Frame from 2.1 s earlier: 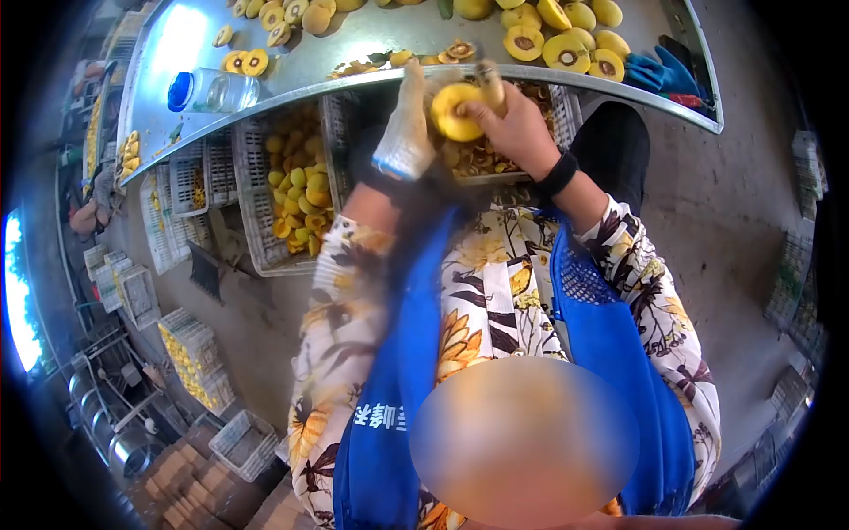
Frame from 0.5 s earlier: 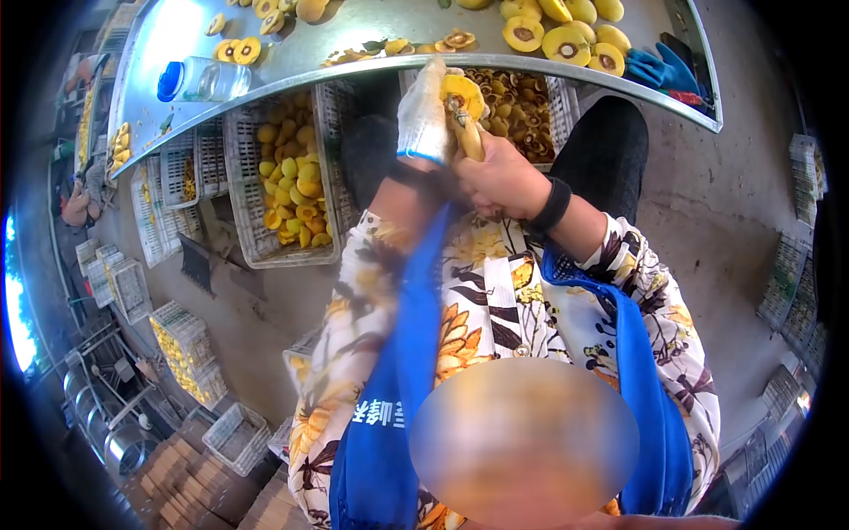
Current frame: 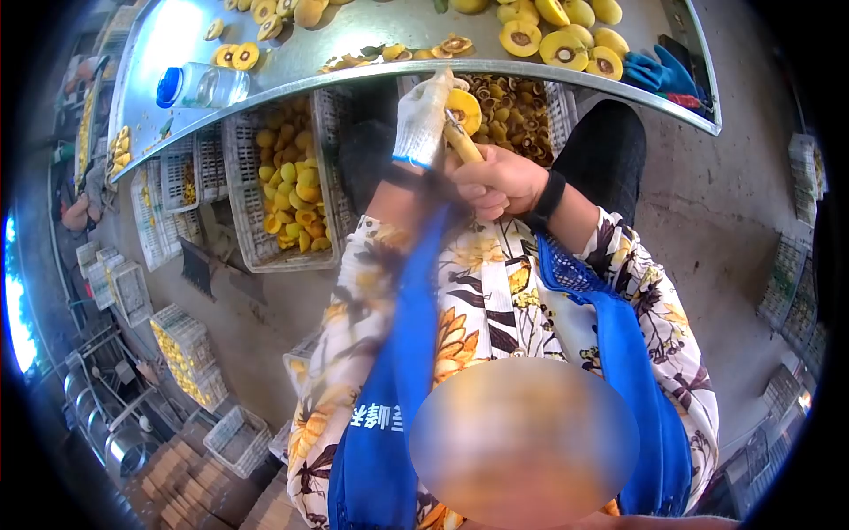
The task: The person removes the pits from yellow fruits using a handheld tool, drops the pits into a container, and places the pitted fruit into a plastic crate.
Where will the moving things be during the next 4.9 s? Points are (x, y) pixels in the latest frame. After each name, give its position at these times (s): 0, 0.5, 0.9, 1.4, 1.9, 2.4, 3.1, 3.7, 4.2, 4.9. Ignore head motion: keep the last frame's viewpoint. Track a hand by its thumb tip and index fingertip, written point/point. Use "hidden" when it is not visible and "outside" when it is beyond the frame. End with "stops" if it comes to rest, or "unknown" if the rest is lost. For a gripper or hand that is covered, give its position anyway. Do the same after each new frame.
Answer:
wooden-handled pitting tool: (462, 140) (476, 141) (563, 100) (552, 56) (499, 95) (492, 114) (518, 60) (478, 99) (476, 111) (469, 123)
yellow peach half: (520, 38) (520, 38) (533, 32) (521, 53) (459, 73) (474, 76) (478, 58) (455, 65) (456, 78) (472, 96)
left hand: (445, 70)/(463, 86) (280, 114)/(282, 121) (541, 40)/(531, 23) (521, 44)/(498, 41) (423, 46)/(443, 49) (445, 45)/(468, 52) (409, 33)/(459, 36) (399, 37)/(452, 39) (422, 28)/(468, 54) (454, 52)/(477, 70)
right hand: (457, 181)/(454, 174) (475, 158)/(480, 150) (542, 118)/(545, 113) (525, 71)/(545, 49) (485, 113)/(502, 94) (486, 135)/(499, 125) (478, 70)/(480, 86) (469, 123)/(489, 114) (471, 138)/(476, 133) (466, 162)/(463, 160)

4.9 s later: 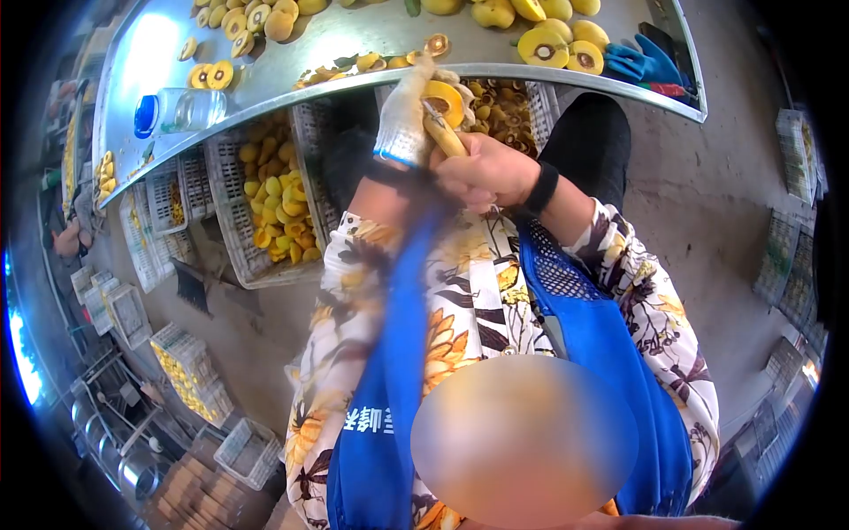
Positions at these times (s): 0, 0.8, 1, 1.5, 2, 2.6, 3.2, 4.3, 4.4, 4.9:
wooden-handled pitting tool: (442, 132) (524, 120) (579, 127) (522, 77) (499, 107) (481, 104) (461, 130) (446, 148) (448, 148) (453, 150)
yellow peach half: (543, 49) (543, 49) (545, 49) (492, 122) (480, 146) (427, 133) (436, 117) (437, 119) (440, 116) (454, 118)
left hand: (423, 60)/(447, 76) (534, 45)/(521, 14) (543, 53)/(537, 25) (482, 78)/(498, 79) (469, 106)/(479, 100) (389, 101)/(414, 101) (399, 94)/(415, 87) (414, 84)/(430, 90) (416, 84)/(430, 90) (431, 85)/(445, 94)
right hand: (441, 172)/(438, 170) (510, 138)/(514, 134) (554, 139)/(559, 133) (512, 97)/(525, 78) (491, 135)/(501, 123) (465, 129)/(482, 120) (458, 153)/(478, 141) (441, 168)/(442, 166) (441, 170)/(442, 168) (450, 183)/(460, 188)

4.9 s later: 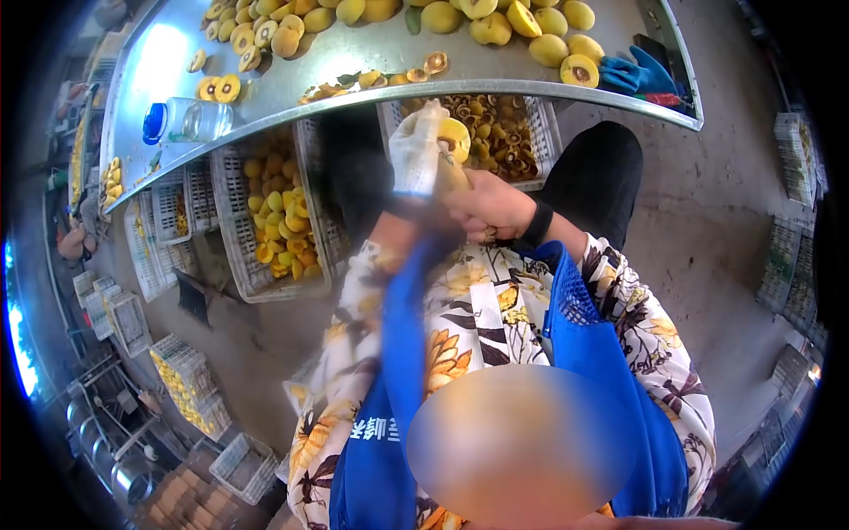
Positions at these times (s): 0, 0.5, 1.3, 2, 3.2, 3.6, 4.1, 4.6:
wooden-handled pitting tool: (451, 170) (448, 175) (490, 142) (493, 95) (462, 142) (460, 151) (449, 156) (447, 160)
yellow peach half: (452, 139) (301, 178) hidden hidden hidden hidden hidden hidden
yellow peach half: (440, 16) (440, 16) (401, 30) (447, 122) (443, 122) (440, 132) (438, 123) (443, 130)
left hand: (430, 106)/(445, 115) (278, 158)/(290, 153) (411, 15)/(404, 11) (409, 87)/(448, 91) (411, 99)/(427, 95) (423, 98)/(443, 106) (410, 96)/(430, 102) (422, 95)/(447, 108)
right hand: (448, 202)/(458, 207) (448, 203)/(449, 193) (477, 160)/(493, 147) (471, 121)/(486, 105) (459, 166)/(477, 156) (464, 180)/(475, 170) (444, 180)/(454, 182) (439, 195)/(442, 195)

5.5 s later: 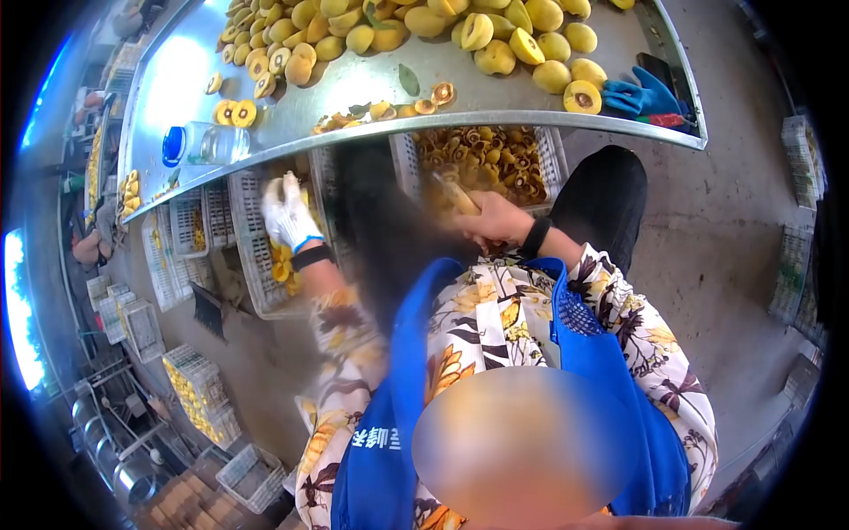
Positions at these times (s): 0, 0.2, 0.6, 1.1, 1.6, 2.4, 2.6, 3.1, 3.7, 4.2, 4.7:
wooden-handled pitting tool: (458, 196) (465, 191) (536, 167) (493, 122) (471, 166) (454, 188) (460, 191) (475, 195) (520, 171) (525, 151) (488, 155)
yellow peach half: (476, 30) (476, 30) (467, 27) (458, 151) (442, 150) (446, 159) (458, 159) hidden hidden hidden hidden
yellow peach half: (495, 57) (495, 57) (495, 57) (495, 57) (495, 57) (495, 57) (495, 57) (495, 57) (475, 52) (472, 65) (467, 135)
left hand: (288, 169)/(291, 172) (364, 77)/(335, 70) (482, 35)/(465, 16) (422, 127)/(470, 126) (415, 136)/(431, 128) (419, 133)/(436, 138) (435, 131)/(450, 140) (297, 159)/(296, 160) (489, 69)/(475, 39) (476, 71)/(468, 52) (429, 113)/(457, 109)
right hand: (455, 222)/(458, 223) (461, 213)/(464, 206) (513, 174)/(516, 160) (478, 147)/(474, 139) (465, 187)/(483, 178) (448, 211)/(457, 213) (454, 218)/(455, 217) (468, 211)/(481, 208) (506, 186)/(509, 179) (511, 169)/(523, 156) (481, 179)/(499, 170)

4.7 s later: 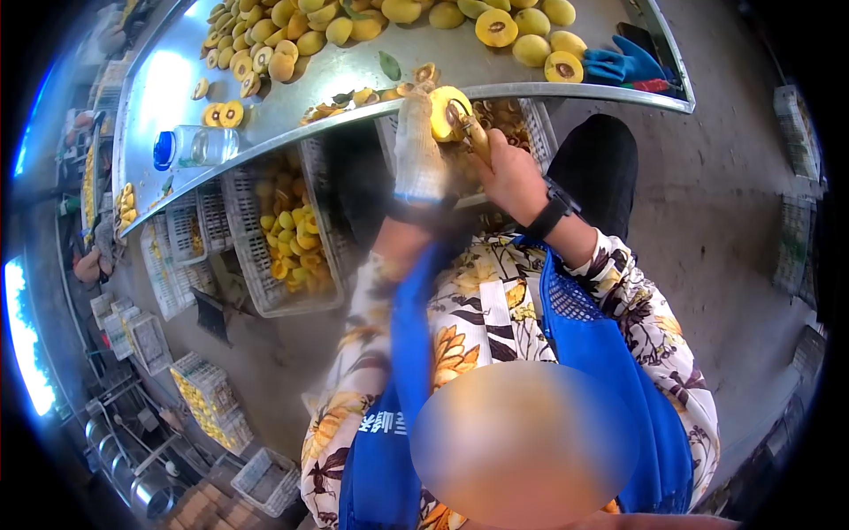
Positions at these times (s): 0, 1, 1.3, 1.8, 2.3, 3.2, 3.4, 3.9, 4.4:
wooden-handled pitting tool: (474, 132) (473, 115) (448, 127) (440, 157) (452, 154) (446, 170) (444, 178) stops
yellow peach half: (450, 113) (449, 132) (425, 149) (411, 157) (427, 140) (429, 143) (435, 154) stops
left hand: (409, 94)/(438, 88) (420, 118)/(442, 109) (414, 135)/(427, 133) (408, 140)/(419, 133) (418, 140)/(402, 123) (410, 126)/(421, 123) (412, 127)/(429, 134) (417, 121)/(434, 132) (416, 118)/(435, 128)
right hand: (468, 158)/(486, 147) (464, 132)/(472, 111) (440, 151)/(451, 138) (440, 182)/(443, 166) (454, 177)/(470, 167) (443, 191)/(450, 185) (440, 205)/(444, 203) (442, 211)/(443, 205) (440, 218)/(438, 209)

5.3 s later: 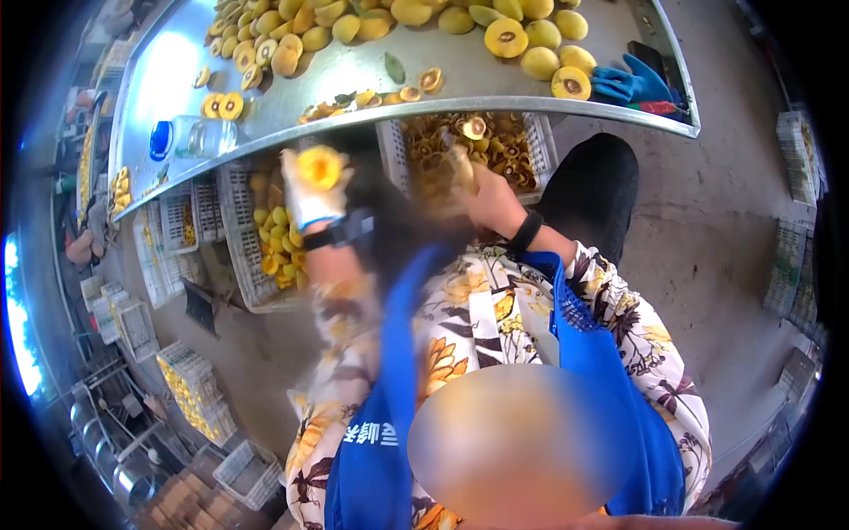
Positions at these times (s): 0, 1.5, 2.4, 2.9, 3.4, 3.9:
wooden-handled pitting tool: (462, 168) (458, 158) (453, 169) (442, 183) stops
yellow peach half: (505, 37) (423, 142) (439, 136) (439, 151) (446, 149) (394, 140)
left hand: (298, 149)/(317, 149) (375, 106)/(410, 103) (400, 113)/(417, 103) (412, 114)/(432, 124) (414, 116)/(440, 129) (356, 130)/(392, 122)
right hand: (455, 191)/(459, 179) (452, 175)/(469, 170) (445, 198)/(454, 199) (438, 205)/(443, 206) (433, 218)/(432, 214) (434, 217)/(428, 210)

